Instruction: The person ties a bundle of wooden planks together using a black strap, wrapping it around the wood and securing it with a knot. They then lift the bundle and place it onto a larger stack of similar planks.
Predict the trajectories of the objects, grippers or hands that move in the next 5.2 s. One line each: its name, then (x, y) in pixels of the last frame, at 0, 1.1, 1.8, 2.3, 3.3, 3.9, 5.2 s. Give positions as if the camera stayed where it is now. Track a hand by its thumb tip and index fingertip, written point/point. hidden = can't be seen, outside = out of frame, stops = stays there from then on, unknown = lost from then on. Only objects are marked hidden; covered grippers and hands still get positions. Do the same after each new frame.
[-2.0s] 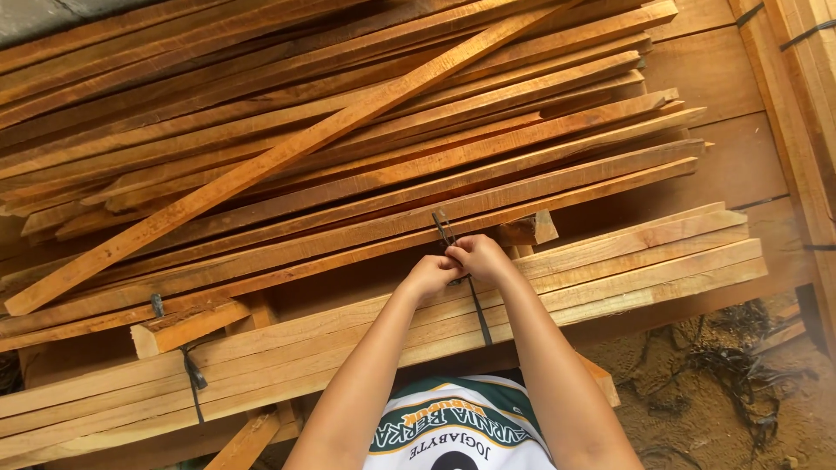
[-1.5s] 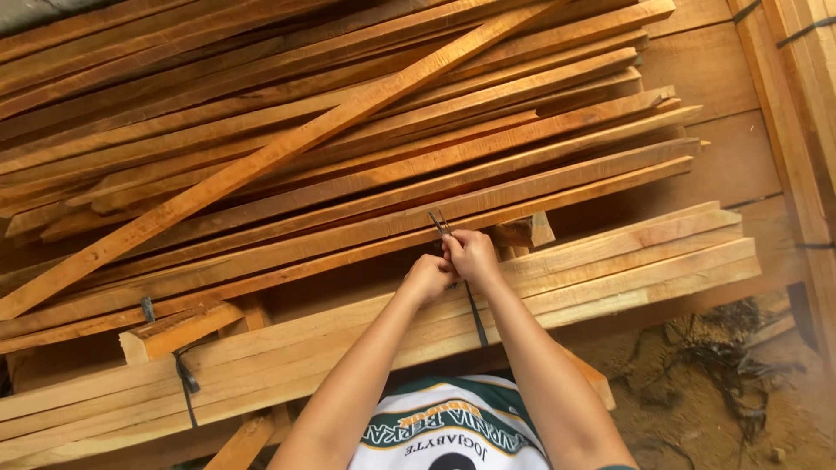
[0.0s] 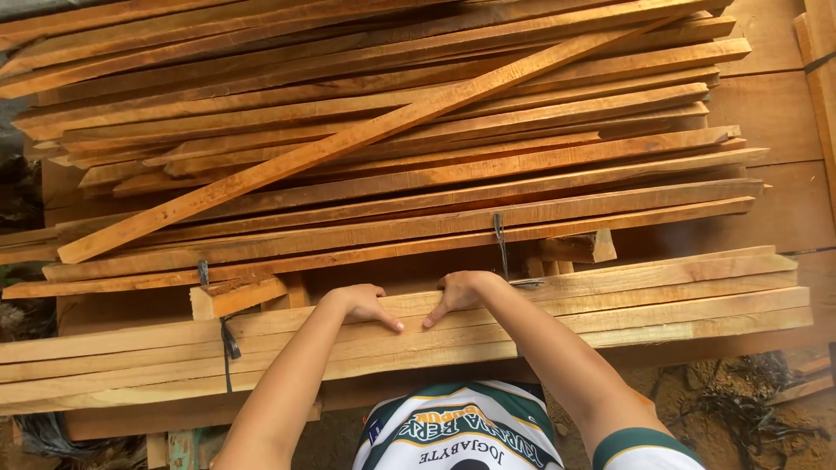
bundle of wooden planks: (398, 332) (397, 347) (403, 348) (404, 349) (346, 357) (318, 375) (401, 335)
left hand: (403, 336)/(384, 312) (414, 366)/(393, 326) (404, 320)/(393, 334) (401, 319)/(394, 330) (220, 429)/(258, 400) (176, 401)/(223, 356) (365, 364)/(398, 347)
right hand: (427, 327)/(442, 299) (452, 362)/(459, 320) (449, 326)/(477, 329) (452, 325)/(475, 325) (232, 335)/(257, 318) (172, 387)/(231, 361) (390, 303)/(408, 297)

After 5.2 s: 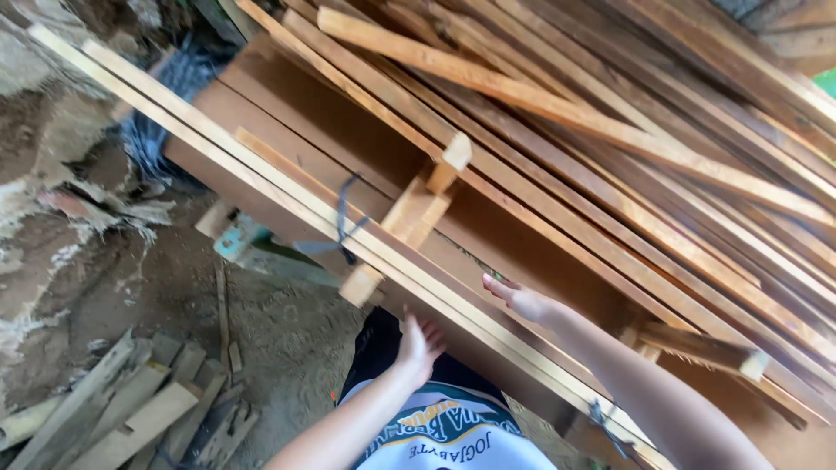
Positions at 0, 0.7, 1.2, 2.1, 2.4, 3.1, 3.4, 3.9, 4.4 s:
bundle of wooden planks: (457, 311) (456, 314) (455, 310) (459, 310) (456, 312) (458, 305) (458, 327) (448, 311) (462, 332)
left hand: (405, 309)/(431, 317) (450, 321)/(472, 324) (496, 372)/(511, 371) (532, 379)/(548, 354) (544, 390)/(553, 361) (542, 378)/(513, 366) (475, 340)/(469, 338) (433, 285)/(439, 297) (441, 292)/(449, 303)
right hand: (490, 279)/(488, 286) (497, 321)/(500, 321) (619, 356)/(603, 344) (610, 397)/(588, 369) (601, 389)/(584, 365) (603, 382)/(584, 372) (559, 341)/(564, 347) (496, 308)/(500, 324) (497, 309)/(497, 331)

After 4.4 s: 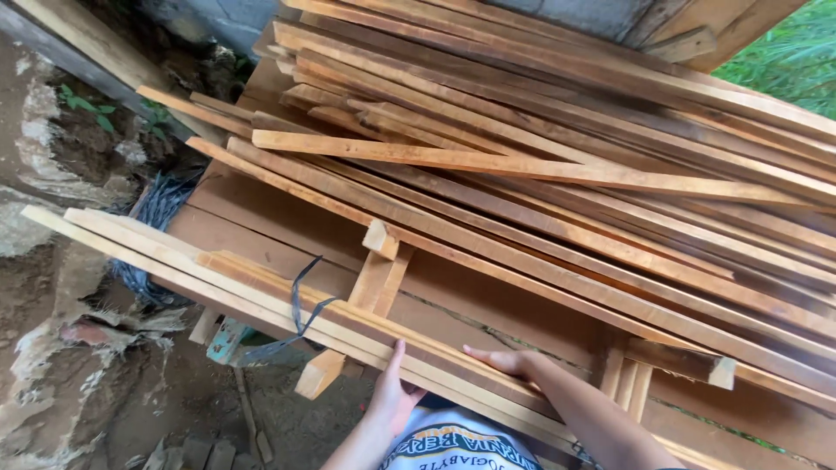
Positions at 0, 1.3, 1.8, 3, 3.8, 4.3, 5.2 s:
bundle of wooden planks: (438, 375) (449, 328) (452, 325) (444, 329) (447, 325) stops
left hand: (397, 344)/(414, 351) (401, 311)/(403, 324) (411, 307)/(415, 328) (560, 360)/(533, 337) (422, 354)/(424, 366) (393, 300)/(406, 306) (395, 315)/(405, 325)
right hand: (466, 346)/(480, 365) (499, 333)/(495, 336) (594, 398)/(560, 400) (606, 378)/(547, 389) (498, 326)/(516, 313) (452, 303)/(483, 311) (447, 321)/(476, 313)

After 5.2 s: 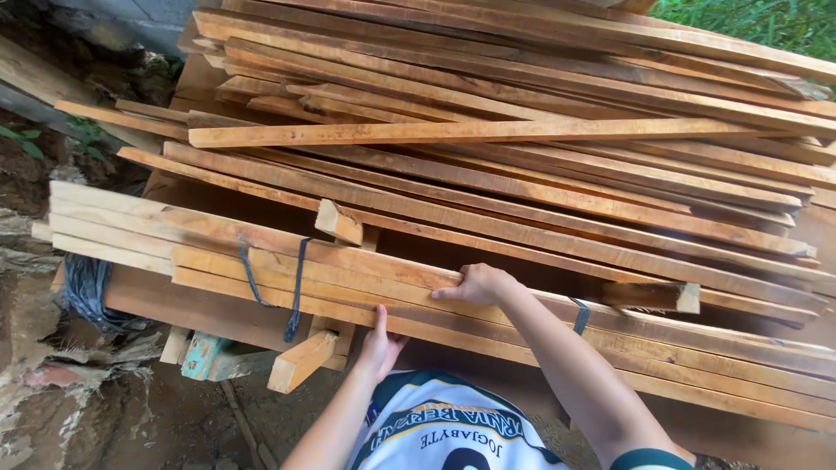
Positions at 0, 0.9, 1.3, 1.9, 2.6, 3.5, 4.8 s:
bundle of wooden planks: (438, 303) (439, 335) (439, 321) (435, 339) (434, 343) (426, 339) (452, 341)
left hand: (380, 301)/(393, 310) (452, 375)/(451, 336) (425, 345)/(421, 289) (415, 357)/(417, 314) (435, 307)/(421, 287) (490, 317)/(467, 317) (495, 368)/(494, 379)
right hand: (431, 299)/(460, 288) (436, 344)/(466, 302) (507, 365)/(524, 309) (505, 380)/(527, 340) (496, 380)/(524, 343) (557, 407)/(548, 414) (518, 315)/(519, 312)

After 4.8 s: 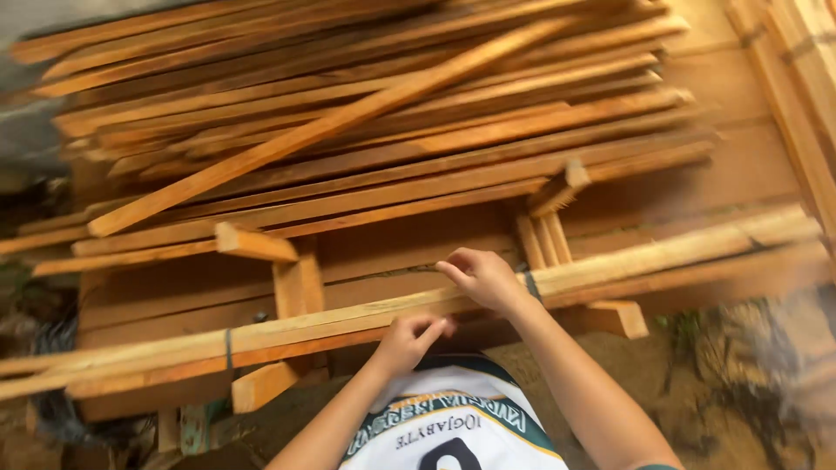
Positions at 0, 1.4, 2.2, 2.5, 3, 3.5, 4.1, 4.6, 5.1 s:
bundle of wooden planks: (398, 317) (389, 334) (390, 327) (380, 306) (381, 301) (378, 294) (378, 299) (384, 312) (381, 317)
left hand: (445, 324)/(450, 334) (336, 329)/(353, 342) (339, 327)/(354, 333) (330, 316)/(360, 319) (343, 314)/(358, 321) (340, 285)/(352, 312) (344, 302)/(359, 325) (361, 326)/(373, 341) (401, 284)/(393, 270)
right hand: (443, 269)/(449, 267) (411, 327)/(430, 305) (397, 297)/(432, 298) (394, 276)/(432, 279) (401, 253)/(413, 253) (438, 315)/(430, 267) (422, 319)/(422, 270) (436, 348)/(417, 284) (475, 322)/(478, 357)

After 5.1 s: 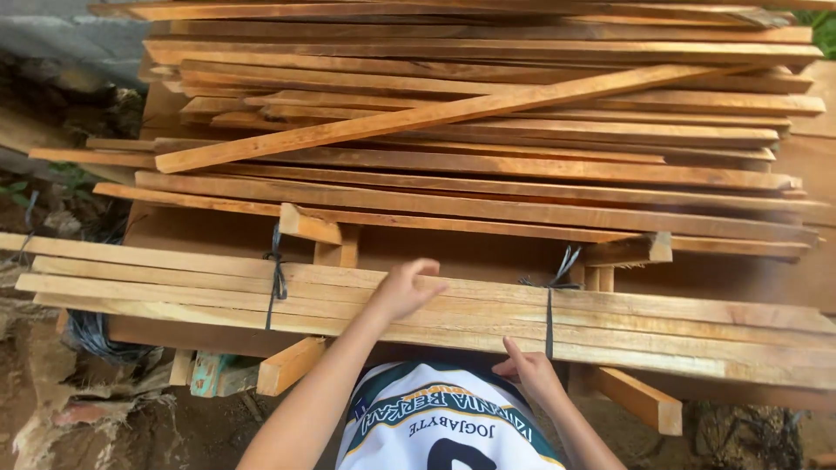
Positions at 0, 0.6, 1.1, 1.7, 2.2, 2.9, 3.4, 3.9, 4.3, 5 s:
bundle of wooden planks: (415, 311) (420, 305) (423, 308) (409, 314) (414, 313) (420, 310) (414, 306) (396, 314) (376, 318) (346, 325)
left hand: (446, 285)/(438, 266) (450, 294)/(418, 280) (456, 298)/(429, 279) (408, 338)/(408, 338) (387, 350)/(385, 349) (385, 326)/(400, 324) (372, 378)/(383, 380) (187, 303)/(211, 325) (202, 299)/(223, 329) (171, 302)/(176, 324)
right hand: (506, 339)/(498, 373) (535, 331)/(519, 327) (541, 332)/(524, 333) (502, 359)/(510, 384) (434, 297)/(461, 288) (431, 300)/(455, 285) (399, 292)/(401, 285) (239, 287)/(268, 262) (236, 278)/(269, 275) (188, 276)/(215, 260)

